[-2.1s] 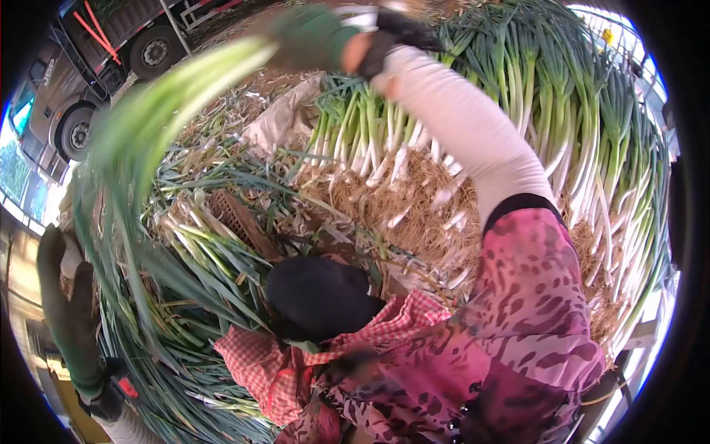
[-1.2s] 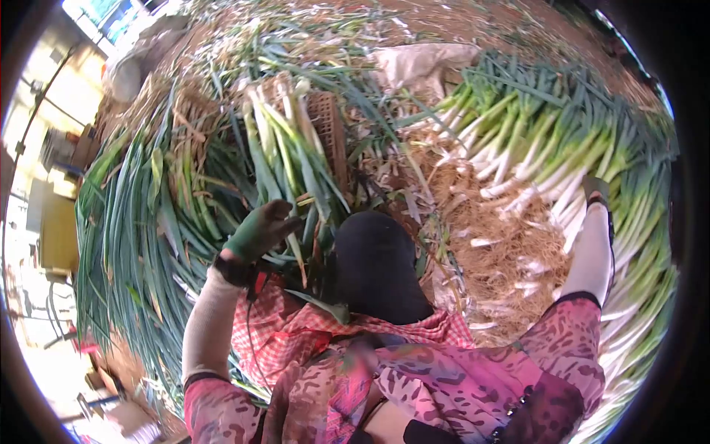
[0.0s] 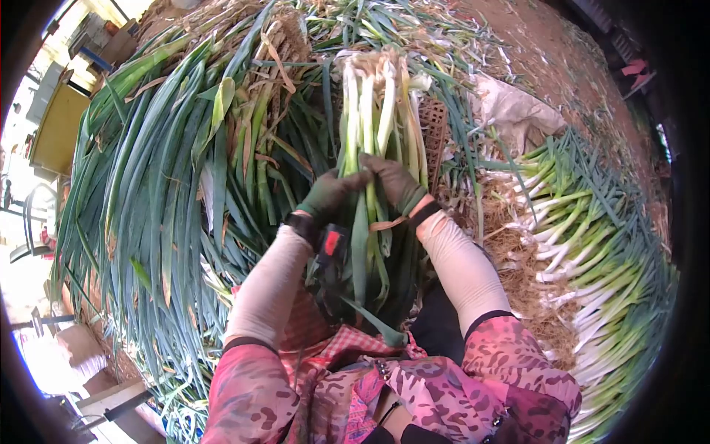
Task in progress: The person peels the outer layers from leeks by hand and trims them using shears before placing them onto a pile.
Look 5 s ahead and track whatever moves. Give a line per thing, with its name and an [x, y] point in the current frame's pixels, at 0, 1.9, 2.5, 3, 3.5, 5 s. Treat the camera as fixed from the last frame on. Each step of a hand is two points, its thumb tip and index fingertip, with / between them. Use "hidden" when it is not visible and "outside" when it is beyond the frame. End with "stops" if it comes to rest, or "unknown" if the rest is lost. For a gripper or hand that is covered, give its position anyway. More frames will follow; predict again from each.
bunch of leeks: [366, 166] [372, 173] [391, 175] [371, 170] [353, 178] [381, 203]
left hand: [364, 179]/[364, 174] [364, 191]/[370, 189] [303, 168]/[294, 159] [365, 190]/[372, 191] [353, 176]/[365, 176] [377, 193]/[386, 199]
right hand: [369, 161]/[358, 158] [386, 146]/[372, 151] [395, 145]/[385, 145] [366, 165]/[389, 148] [456, 64]/[466, 56] [440, 140]/[440, 133]

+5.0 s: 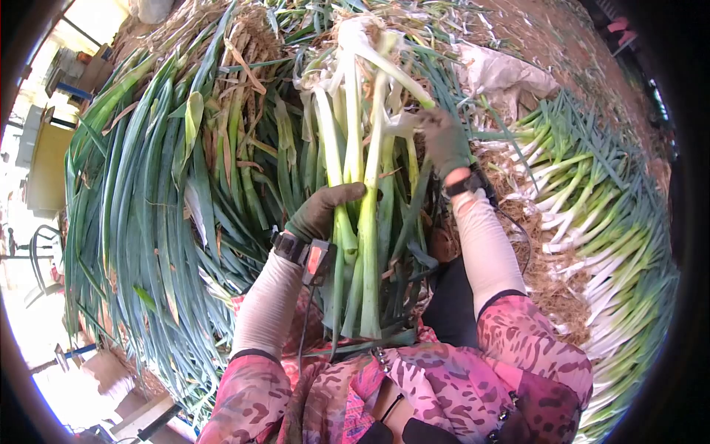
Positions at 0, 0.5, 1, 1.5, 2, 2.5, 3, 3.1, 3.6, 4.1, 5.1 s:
bunch of leeks: [355, 205] [356, 215] [354, 222] [350, 191] [331, 189] [327, 62] outside [542, 431] hidden outside [386, 373]
bundle of leek peels: hidden hidden hidden hidden hidden hidden hidden hidden hidden [565, 157] [456, 238]
left hand: [358, 189]/[370, 191] [358, 206]/[368, 212] [357, 217]/[371, 221] [365, 180]/[360, 166] [341, 176]/[344, 154] unknown
right hand: [422, 120]/[422, 112] [388, 130]/[377, 139] [459, 47]/[467, 42] [361, 163]/[352, 157] [428, 96]/[427, 90] unknown

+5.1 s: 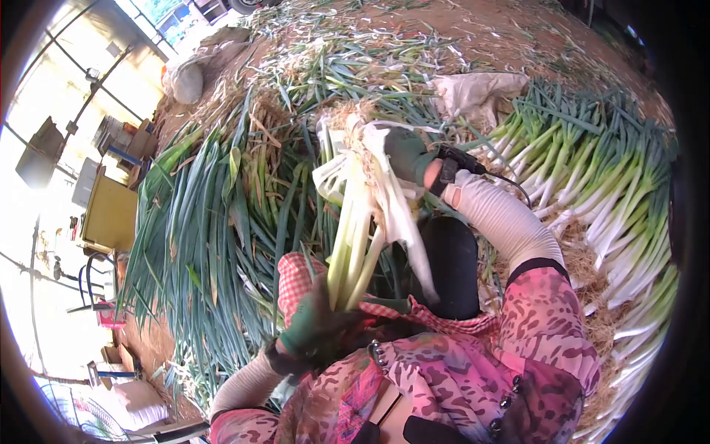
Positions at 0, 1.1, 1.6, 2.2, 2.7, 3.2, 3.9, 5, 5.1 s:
bunch of leeks: [344, 289] [292, 292] [287, 304] [304, 283] [312, 281] [322, 277] [299, 322] [288, 313] [288, 315]
bundle of leek peels: [388, 194] [365, 192] [500, 90] [491, 248] [301, 58] hidden hidden hidden hidden
left hand: [358, 314]/[338, 268] [296, 329]/[308, 290] [297, 336]/[298, 301] [314, 304]/[298, 277] [325, 301]/[302, 277] [326, 300]/[311, 268] [306, 355]/[306, 318] [302, 336]/[293, 307] [302, 331]/[294, 294]
right hand: [372, 149]/[367, 139] [337, 178]/[338, 139] [519, 52]/[520, 44] [479, 253]/[480, 241] [298, 141]/[306, 115] [401, 86]/[407, 80] [414, 115]/[414, 112] [278, 234]/[207, 218] [312, 293]/[249, 300]

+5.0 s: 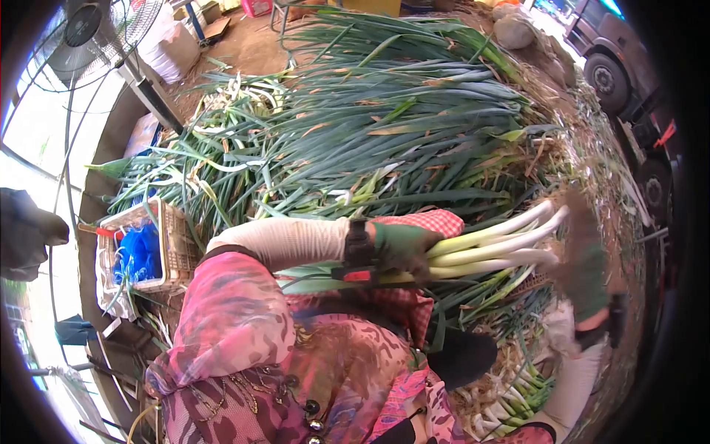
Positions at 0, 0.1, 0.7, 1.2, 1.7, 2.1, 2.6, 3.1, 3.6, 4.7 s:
bunch of leeks: [444, 260] [461, 273] [598, 338] outside outside hidden hidden hidden hidden hidden
bunch of leeks: hidden hidden hidden hidden [514, 258] [514, 258] [514, 249] [528, 255] [512, 260] [557, 290]
left hand: [427, 284]/[446, 260] [452, 295]/[474, 268] [560, 230]/[580, 206] [513, 253]/[519, 242] [499, 278]/[496, 269] [497, 249]/[497, 237] [496, 244]/[496, 235] [520, 237]/[517, 240] [508, 251]/[506, 240] [525, 236]/[522, 228]
right hand: [548, 261]/[572, 196] [490, 295]/[487, 237] [590, 387]/[606, 374] outside outside [543, 356]/[544, 353] [510, 254]/[514, 256] [531, 259]/[533, 259] [511, 271]/[513, 273] [574, 278]/[570, 274]

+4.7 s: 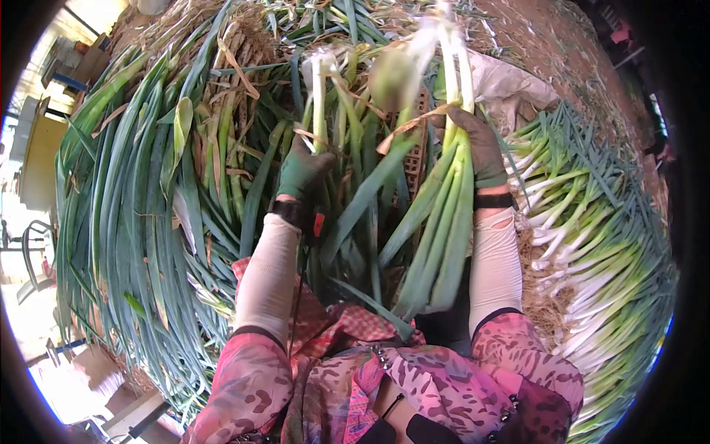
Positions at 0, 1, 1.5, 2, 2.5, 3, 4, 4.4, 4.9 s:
bunch of leeks: [449, 155] [361, 181] [402, 177] [326, 170] [315, 209] [287, 192] [321, 209] [299, 206] [328, 204]
bundle of leek peels: hidden hidden hidden hidden hidden [313, 146] [482, 77] [435, 77] [345, 120]
left hand: [336, 158]/[324, 149] [348, 162]/[352, 158] [338, 167]/[333, 161] [330, 144]/[339, 138] [326, 220]/[340, 187] [293, 173]/[308, 156] [320, 222]/[351, 210] [308, 214]/[335, 206] [346, 196]/[354, 181]
right hand: [451, 108]/[440, 109] [367, 167]/[367, 158] [405, 130]/[396, 128] [333, 215]/[340, 163] [449, 4]/outside [295, 155]/[288, 94] [512, 43]/[488, 28] [451, 41]/[438, 15] [363, 103]/[340, 76]

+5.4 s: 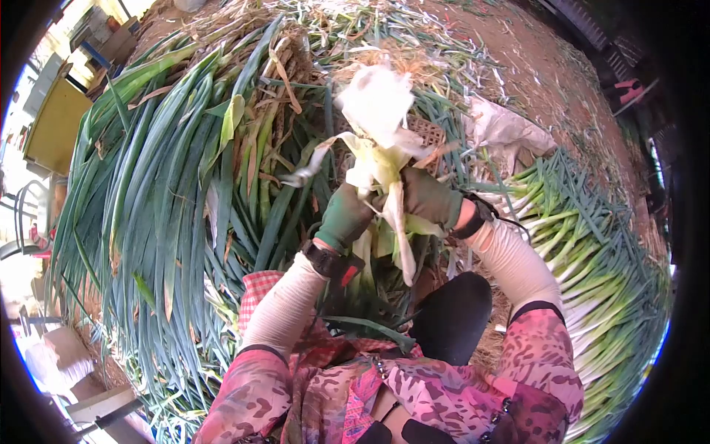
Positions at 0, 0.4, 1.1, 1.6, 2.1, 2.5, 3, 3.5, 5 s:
bunch of leeks: [364, 200] [341, 192] [336, 188] [334, 189] [356, 189] [357, 205] [377, 199] [348, 185] [348, 198]
bundle of leek peels: [388, 155] [535, 108] [484, 142] hidden hidden hidden hidden hidden hidden
thin leek: hidden [391, 181] [391, 181] [390, 186] [388, 119] [433, 154] [456, 164] [415, 169] hidden
left hand: [385, 199]/[376, 178] [355, 190]/[342, 183] [344, 175]/[351, 179] [346, 177]/[348, 180] [374, 189]/[371, 177] [378, 217]/[376, 204] [383, 223]/[396, 196] [364, 187]/[375, 164] [361, 196]/[366, 190]
right hand: [389, 195]/[376, 166] [557, 93]/[557, 87] [479, 99]/[481, 90] [381, 173]/[388, 170] [372, 131]/[369, 139] [447, 80]/[437, 93] [533, 29]/[528, 34] outside [389, 165]/[383, 153]

